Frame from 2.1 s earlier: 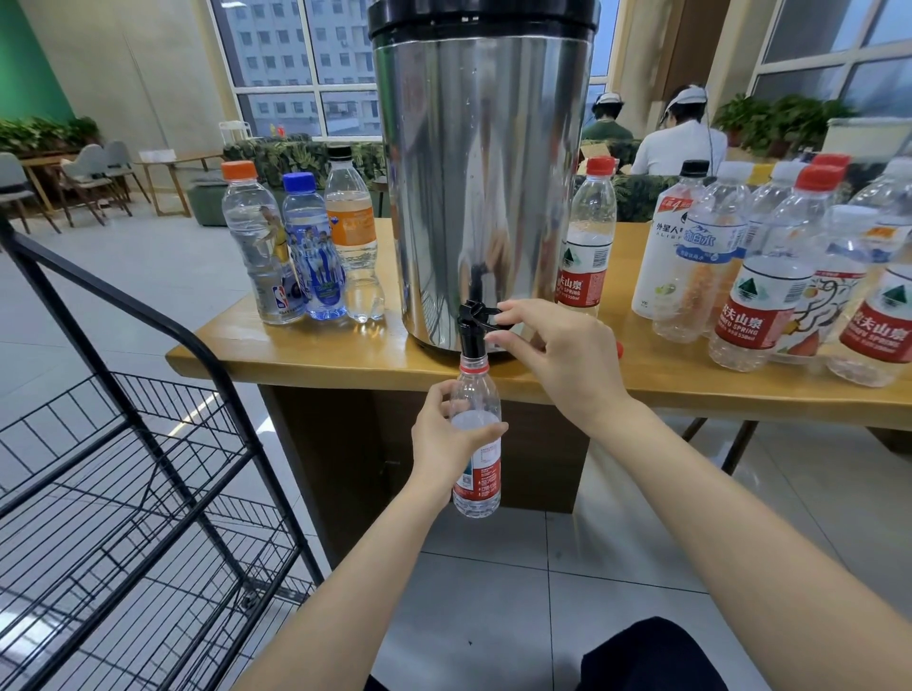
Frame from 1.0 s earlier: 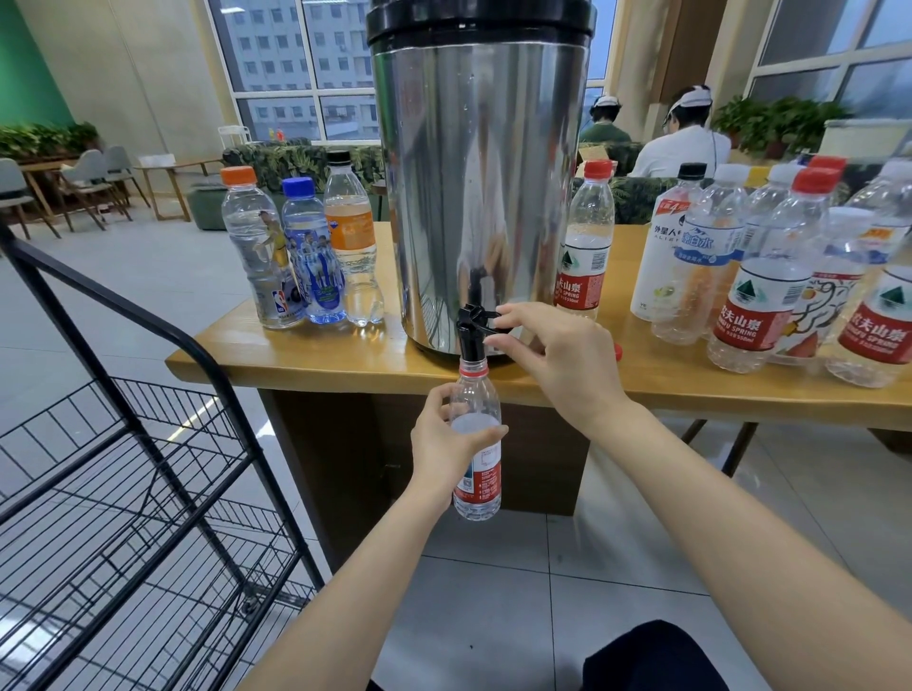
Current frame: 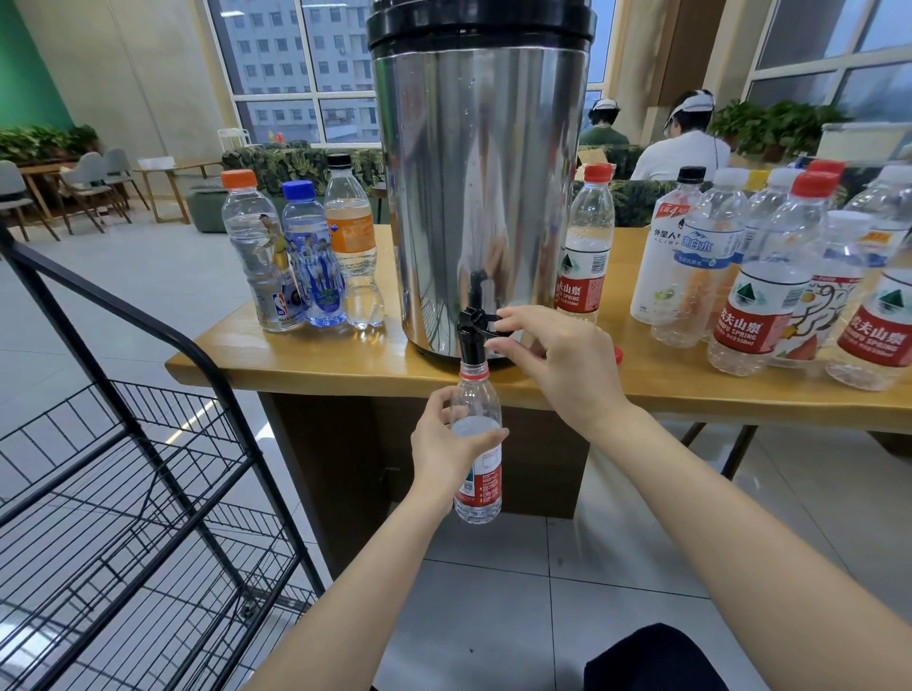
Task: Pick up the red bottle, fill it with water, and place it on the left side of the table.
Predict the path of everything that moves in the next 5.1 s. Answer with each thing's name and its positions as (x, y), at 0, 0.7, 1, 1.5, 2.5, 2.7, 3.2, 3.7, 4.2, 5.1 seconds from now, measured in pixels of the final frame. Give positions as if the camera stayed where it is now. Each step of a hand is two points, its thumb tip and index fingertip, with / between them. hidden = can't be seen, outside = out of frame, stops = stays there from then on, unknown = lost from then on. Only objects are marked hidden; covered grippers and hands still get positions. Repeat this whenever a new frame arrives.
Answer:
black dispenser tap lever: (483, 322) (483, 322) (483, 323) (484, 323) (482, 323) (482, 322) (481, 323) (483, 324) (484, 323) (466, 293)
right hand: (494, 339)/(499, 324) (494, 341)/(499, 324) (493, 341)/(498, 324) (493, 341)/(498, 324) (495, 341)/(498, 326) (494, 341)/(498, 324) (494, 341)/(498, 322) (495, 342)/(498, 324) (500, 343)/(496, 324) (502, 286)/(508, 262)

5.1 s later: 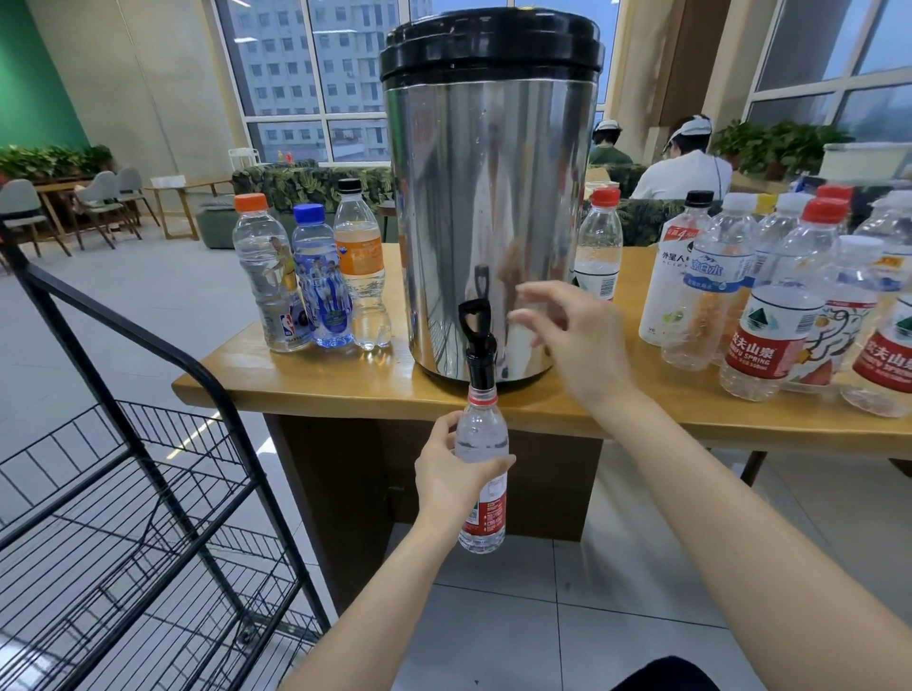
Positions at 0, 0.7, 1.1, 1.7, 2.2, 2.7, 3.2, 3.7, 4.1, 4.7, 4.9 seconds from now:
clear bottle with red and white label: (483, 476) (511, 503) (525, 536) (538, 557) (534, 584) (483, 561) (284, 346) (253, 298) (273, 292) (283, 281) (284, 280)
red bottle cap: hidden (605, 381) (557, 427) (579, 455) (455, 375) (344, 302) (243, 237) (225, 212) (248, 210) (261, 203) (262, 203)
left hand: (511, 458)/(468, 415) (542, 494)/(499, 443) (559, 522)/(521, 454) (579, 549)/(550, 465) (583, 554)/(569, 483) (528, 533)/(493, 451) (320, 347)/(277, 306) (287, 299)/(226, 274) (315, 325)/(274, 292) (324, 317)/(285, 286) (324, 313)/(280, 283)
right hand: (512, 312)/(518, 287) (597, 389)/(585, 366) (564, 436)/(529, 413) (533, 454)/(579, 452) (526, 419)/(584, 459) (473, 393)/(520, 431) (296, 262)/(338, 292) (334, 343)/(397, 288) (325, 346)/(389, 296) (338, 330)/(395, 286) (339, 328)/(394, 282)

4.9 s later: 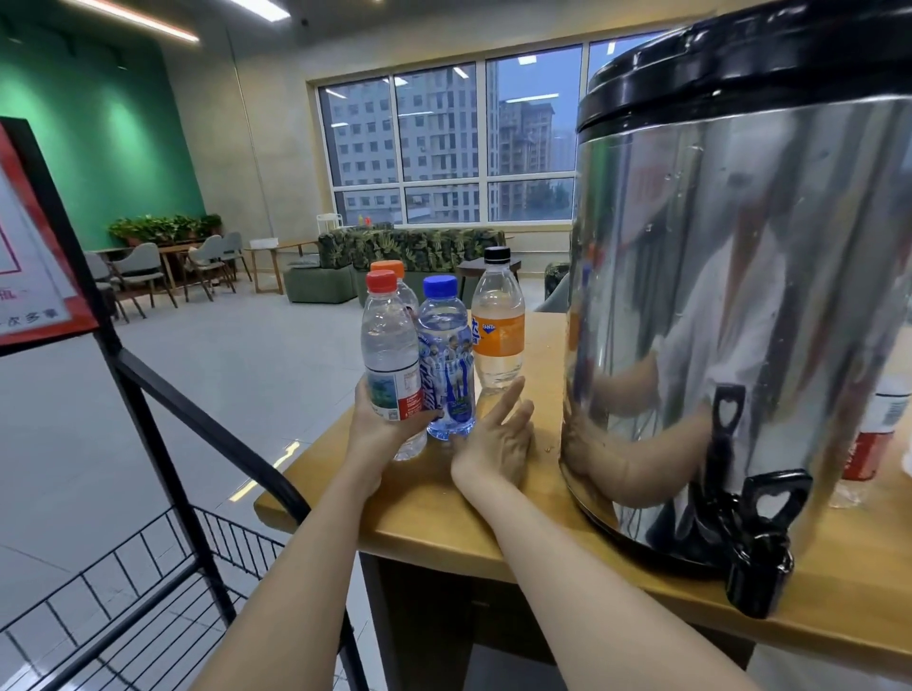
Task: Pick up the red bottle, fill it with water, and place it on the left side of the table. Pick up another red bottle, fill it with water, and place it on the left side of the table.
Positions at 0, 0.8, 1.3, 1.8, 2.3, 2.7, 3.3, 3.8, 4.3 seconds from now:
clear bottle with red and white label: (879, 417) (879, 417) (879, 417) outside outside outside outside outside outside
left hand: (439, 415)/(386, 371) (730, 687)/outside outside/(907, 584) outside/(892, 547) outside outside outside outside outside
right hand: (454, 432)/(530, 378) outside (836, 468)/(906, 408) (890, 543)/(909, 468) outside outside outside (899, 567)/(869, 530) (786, 475)/(735, 439)

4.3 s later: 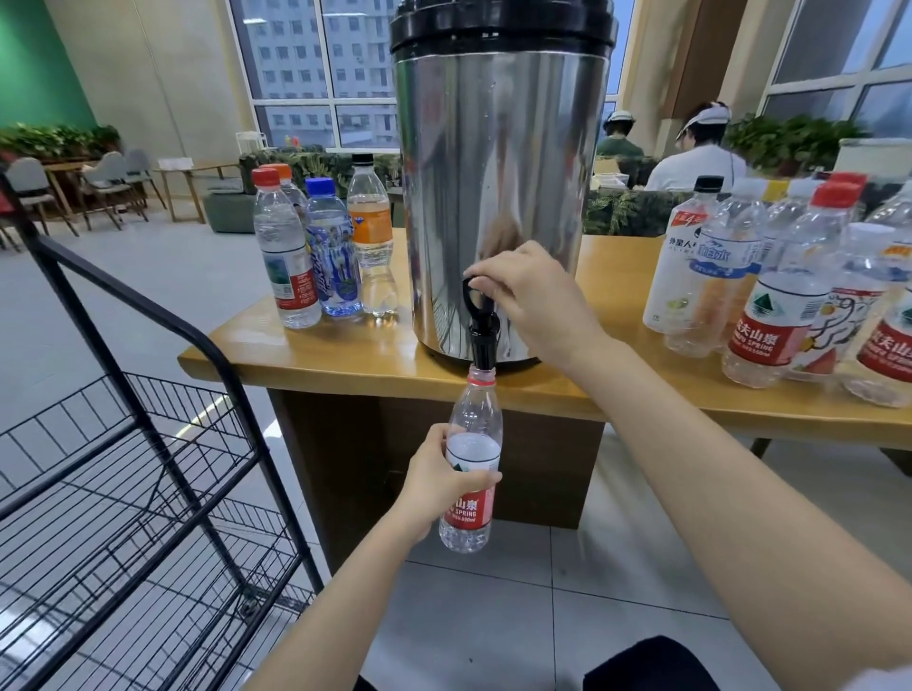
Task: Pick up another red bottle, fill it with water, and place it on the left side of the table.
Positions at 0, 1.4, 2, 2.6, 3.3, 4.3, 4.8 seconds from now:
black dispenser tap lever: (479, 296) (486, 329) stops
left hand: (501, 477)/(469, 434) (508, 469)/(475, 431) (506, 465)/(470, 426) (512, 460)/(473, 422) stops
right hand: (478, 274)/(466, 263) (509, 347)/(493, 326) (498, 341)/(506, 326) stops

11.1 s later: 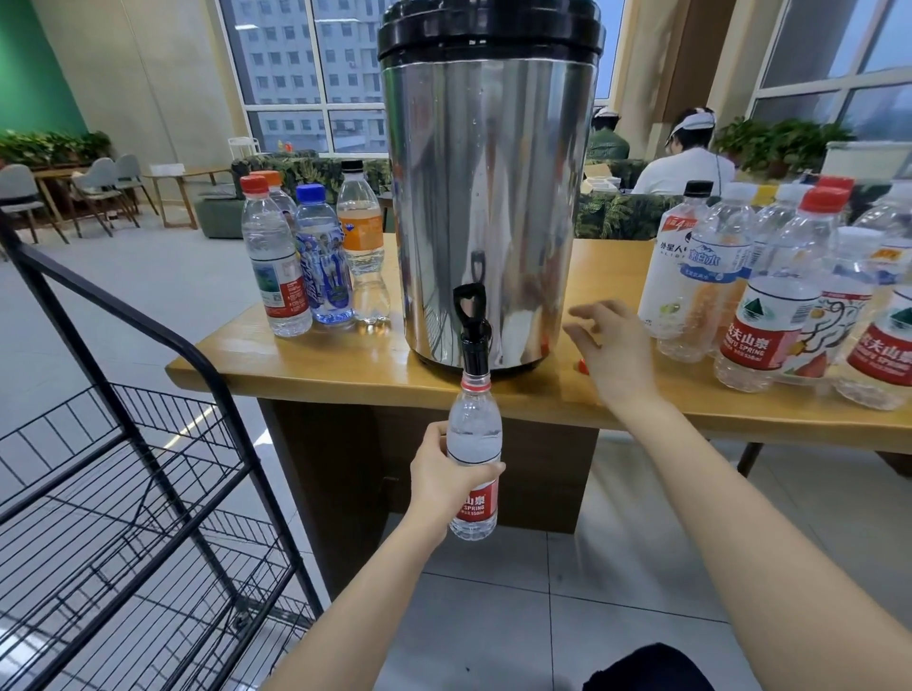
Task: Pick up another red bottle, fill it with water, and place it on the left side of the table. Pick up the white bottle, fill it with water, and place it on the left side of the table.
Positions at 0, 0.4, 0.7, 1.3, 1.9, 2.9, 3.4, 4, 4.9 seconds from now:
clear bottle with red and white label: (475, 460) (487, 476) (512, 491) (513, 532) (479, 510) (285, 287) (317, 272) stops
red bottle cap: (583, 368) (588, 372) (543, 396) (550, 431) hidden (260, 198) (303, 190) (295, 186) (295, 186)
left hand: (503, 465)/(463, 427) (515, 489)/(477, 444) (541, 509)/(506, 456) (536, 555)/(530, 493) (514, 534)/(492, 455) (313, 279)/(260, 266) (314, 322)/(292, 301) (379, 276)/(378, 256) (772, 343)/(740, 313)
right hand: (569, 320)/(571, 309) (573, 375)/(570, 359) (546, 410)/(521, 381) (557, 440)/(521, 416) (503, 377)/(536, 394) (308, 351)/(333, 314) (328, 322)/(337, 301) (413, 344)/(405, 294) (771, 373)/(822, 327)

